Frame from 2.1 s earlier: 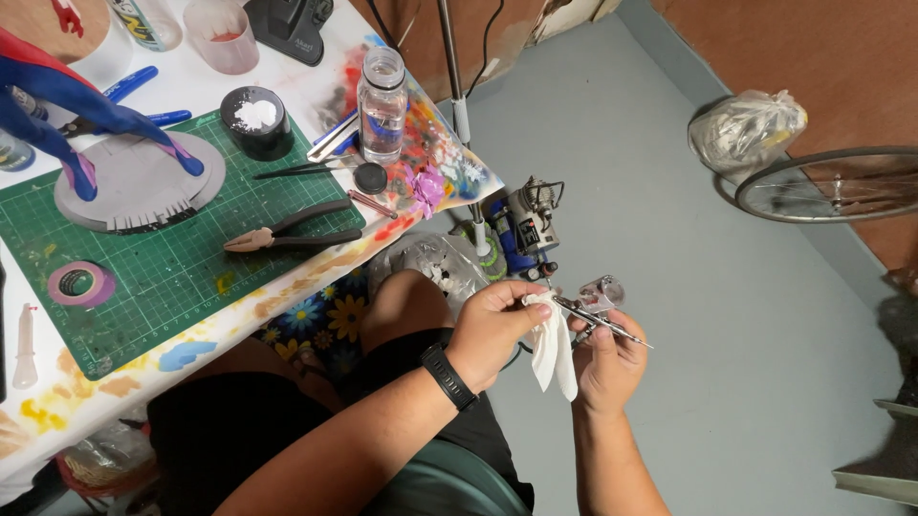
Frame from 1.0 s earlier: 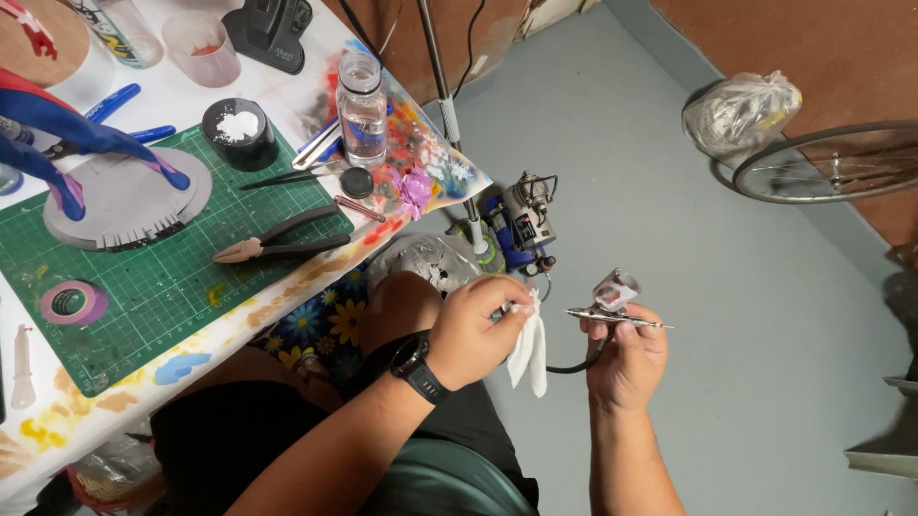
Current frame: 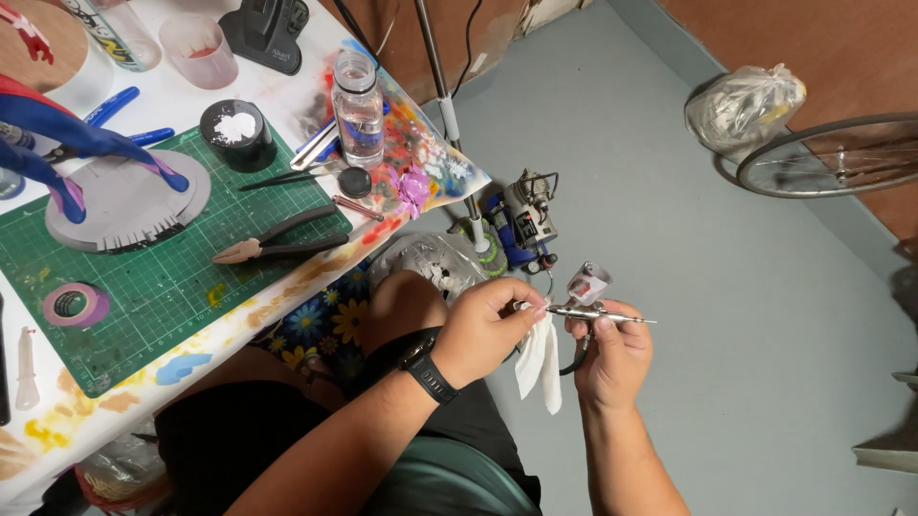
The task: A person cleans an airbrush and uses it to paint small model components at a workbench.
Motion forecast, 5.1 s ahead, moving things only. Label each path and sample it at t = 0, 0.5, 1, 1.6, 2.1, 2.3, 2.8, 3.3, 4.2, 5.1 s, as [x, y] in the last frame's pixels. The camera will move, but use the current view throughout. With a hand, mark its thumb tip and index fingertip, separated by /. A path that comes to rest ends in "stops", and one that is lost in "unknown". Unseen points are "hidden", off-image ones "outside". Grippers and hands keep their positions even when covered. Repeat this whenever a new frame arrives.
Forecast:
silver airbrush with paint cup: [590, 311] [604, 314] [575, 292] [553, 307] [556, 301] [560, 296] [564, 297] [558, 297] [554, 313] [571, 315]
white tissue: [541, 358] [530, 347] [544, 362] [531, 360] [533, 360] [526, 345] [522, 312] [529, 321] [502, 329] [518, 339]
left hand: [536, 306]/[542, 295] [525, 302]/[529, 298] [554, 294]/[565, 297] [541, 303]/[562, 297] [547, 302]/[560, 309] [525, 292]/[539, 290] [512, 298]/[510, 271] [522, 293]/[522, 274] [513, 301]/[511, 293] [527, 305]/[528, 294]
right hand: [600, 318]/[600, 306] [613, 321]/[616, 307] [573, 301]/[587, 290] [542, 313]/[557, 297] [552, 311]/[566, 296] [561, 308]/[574, 295] [576, 309]/[581, 296] [566, 310]/[573, 299] [557, 322]/[561, 303] [576, 325]/[584, 305]

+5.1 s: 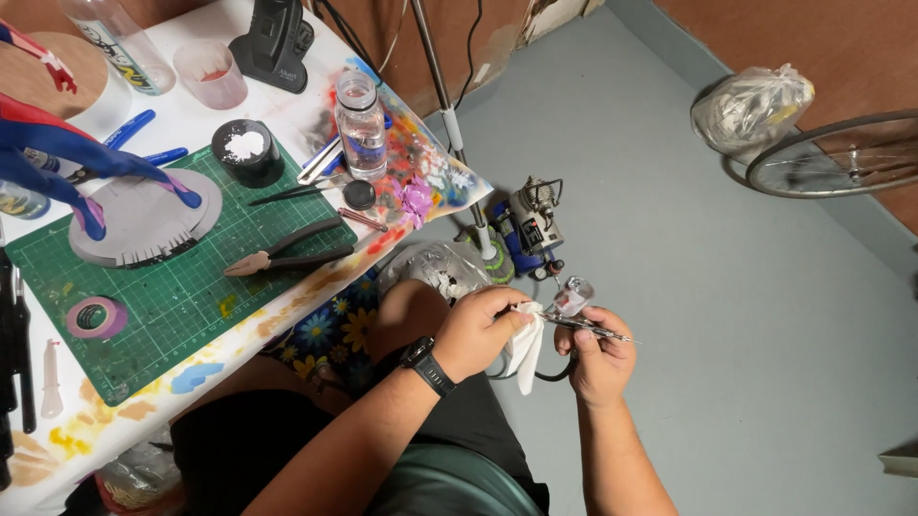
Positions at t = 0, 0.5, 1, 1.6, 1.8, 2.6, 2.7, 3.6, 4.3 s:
silver airbrush with paint cup: [577, 321] [571, 328] [593, 315] [599, 317] [602, 321] [622, 317] [618, 317] [591, 318] [586, 314]
white tissue: [524, 345] [526, 352] [494, 305] hidden hidden [514, 349] [518, 355] [524, 366] [527, 367]
small metal nozzle cap: hidden hidden hidden hidden hidden [551, 312] [556, 319] [567, 332] [567, 332]
left hand: [531, 311]/[533, 301] [520, 316]/[525, 312] [476, 268]/[487, 258] [430, 155]/[414, 154] [423, 153]/[413, 158] [551, 310]/[561, 311] [555, 315]/[566, 314] [558, 330]/[565, 336] [561, 328]/[568, 336]
right hand: [582, 331]/[590, 311] [574, 339]/[579, 318] [596, 328]/[606, 308] [596, 331]/[601, 316] [598, 332]/[600, 320] [602, 339]/[607, 328] [593, 340]/[602, 327] [567, 336]/[574, 327] [563, 334]/[571, 330]

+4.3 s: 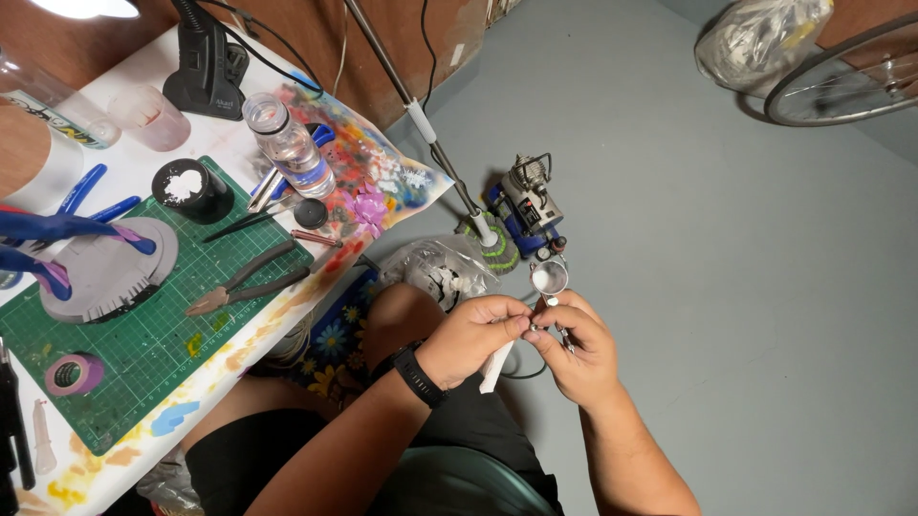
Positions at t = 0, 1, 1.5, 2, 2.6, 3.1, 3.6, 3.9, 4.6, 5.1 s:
silver airbrush with paint cup: [549, 304] [548, 297] [543, 297] [537, 297] [534, 300] [533, 303] [559, 316] [554, 326] [538, 319] [541, 319]
white tissue: [495, 367] [496, 372] [507, 384] [507, 380] [505, 379] [478, 351] [454, 327] [451, 330] [464, 338] [474, 348]
small metal nozzle cap: [532, 325] [533, 320] [537, 323] hidden hidden hidden [478, 284] [479, 287] [491, 292] [496, 295]
left hand: [526, 322]/[536, 329] [525, 317]/[530, 314] [522, 323]/[527, 322] [521, 323]/[520, 322] [518, 329]/[528, 323] [516, 330]/[524, 326] [478, 288]/[480, 282] [475, 287]/[478, 285] [488, 294]/[493, 290] [496, 300]/[497, 296]
right hand: [527, 328]/[535, 322] [533, 322]/[537, 317] [533, 323]/[533, 316] [534, 321]/[532, 316] [535, 325]/[536, 318] [535, 325]/[536, 318] [562, 337]/[558, 325] [557, 343]/[557, 334] [542, 335]/[542, 326] [547, 334]/[550, 327]

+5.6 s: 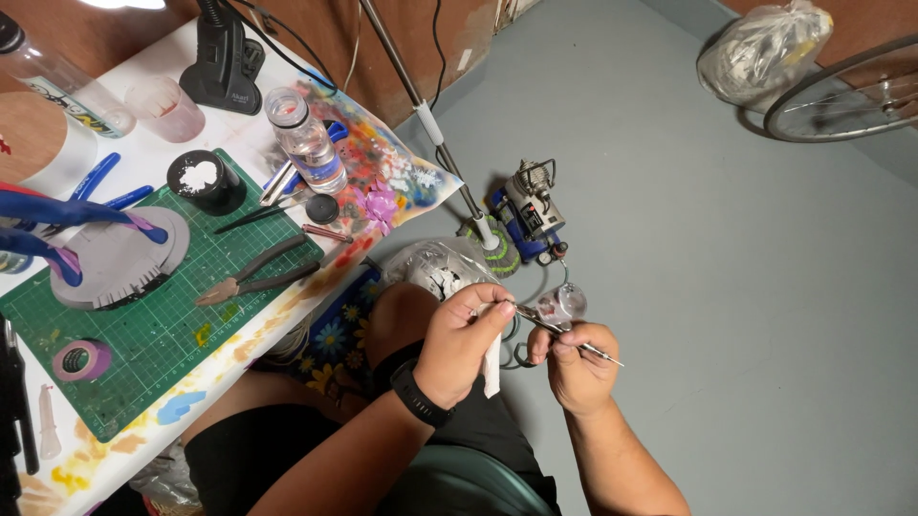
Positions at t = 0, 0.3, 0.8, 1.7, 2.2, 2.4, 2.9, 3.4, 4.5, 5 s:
silver airbrush with paint cup: [559, 328] [565, 336] [565, 344] [559, 348] [555, 345] [555, 345] [554, 345] [554, 346] [557, 350] [584, 324]
white tissue: [492, 365] [493, 375] [495, 378] [490, 378] [488, 371] [485, 372] [485, 374] [488, 373] [491, 379] [519, 395]
left hand: [513, 302]/[513, 297] [516, 315]/[517, 305] [519, 318]/[524, 311] [513, 322]/[513, 313] [509, 317]/[515, 305] [507, 318]/[521, 297] [510, 320]/[517, 309] [511, 316]/[512, 315] [508, 324]/[511, 319] [565, 348]/[554, 329]
right hand: [559, 344]/[564, 338] [558, 353]/[566, 351] [559, 358]/[564, 362] [562, 367]/[561, 369] [558, 364]/[557, 364] [558, 363]/[557, 363] [555, 361]/[554, 363] [554, 362]/[553, 364] [556, 367]/[554, 369] [597, 324]/[585, 319]

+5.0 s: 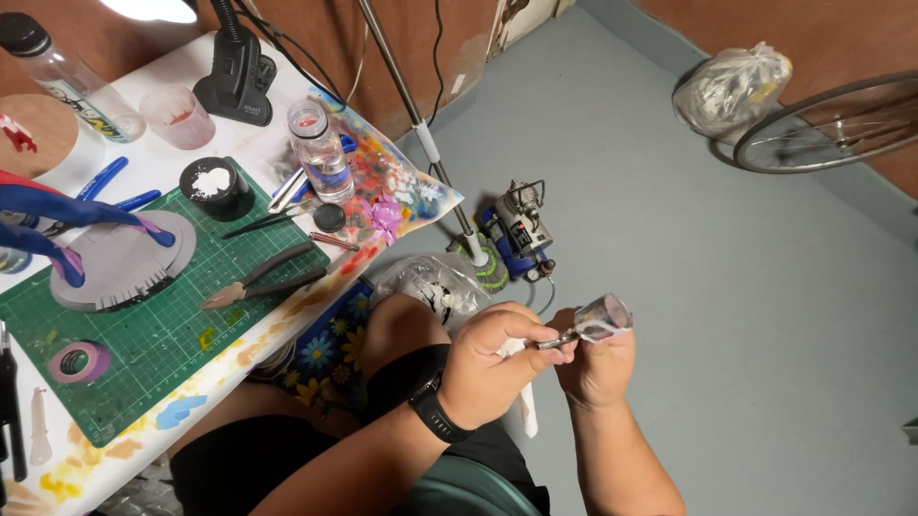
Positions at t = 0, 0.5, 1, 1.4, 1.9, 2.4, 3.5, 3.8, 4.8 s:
silver airbrush with paint cup: [581, 331] [590, 283] [604, 252] [618, 228] [615, 178] [614, 163] [565, 244] [486, 206] [446, 188]
white tissue: [525, 394] [549, 384] [557, 362] [566, 328] [572, 289] [576, 278] [505, 276] [442, 322] [333, 400]
left hand: [567, 350]/[558, 332] [578, 317]/[588, 311] [584, 285]/[592, 278] [592, 257]/[599, 249] [596, 215]/[603, 206] [601, 199]/[604, 188] [532, 236]/[534, 232] [454, 282]/[458, 274] [338, 364]/[339, 360]
right hand: [593, 331]/[581, 327] [587, 283]/[564, 285] [589, 258]/[570, 256] [586, 232]/[566, 236] [599, 241]/[582, 247] [612, 206]/[588, 221] [565, 262]/[578, 237] [498, 219]/[501, 195] [454, 194]/[451, 179]

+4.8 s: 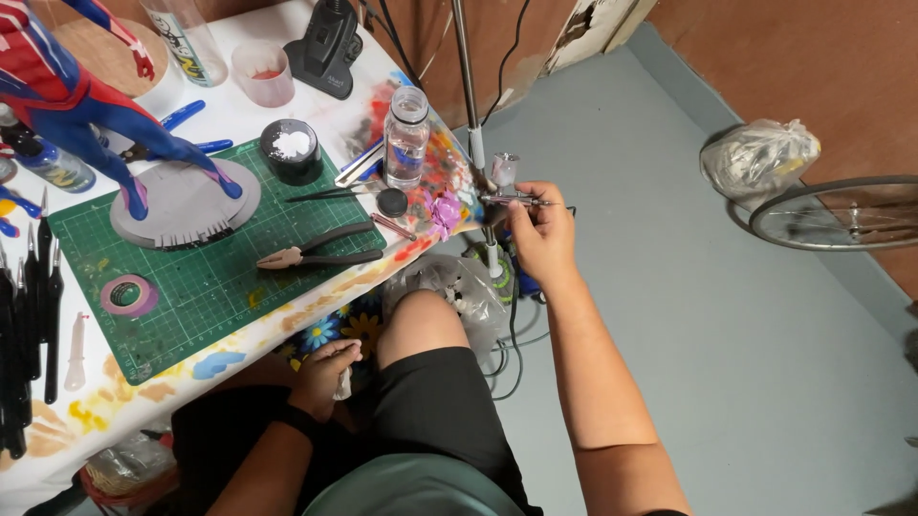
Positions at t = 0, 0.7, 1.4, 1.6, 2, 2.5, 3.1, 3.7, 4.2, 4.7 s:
white tissue: [343, 381] [345, 381] [346, 382] [361, 383] [491, 315] [516, 291] [516, 292] [517, 295] [521, 297] [444, 358]
left hand: [356, 346]/[354, 342] [358, 346]/[356, 341] [359, 346]/[357, 340] [377, 343]/[376, 334] [503, 259]/[501, 244] [525, 234]/[528, 228] [524, 237]/[524, 229] [521, 240]/[520, 233] [524, 236]/[530, 232] [466, 308]/[464, 296]
right hand: [518, 204]/[518, 189] [516, 206]/[518, 185] [515, 205]/[518, 190] [520, 205]/[529, 180] [527, 218]/[541, 198] [552, 226]/[553, 217] [543, 220]/[553, 234] [546, 228]/[552, 239] [525, 231]/[535, 198] [534, 204]/[534, 186]

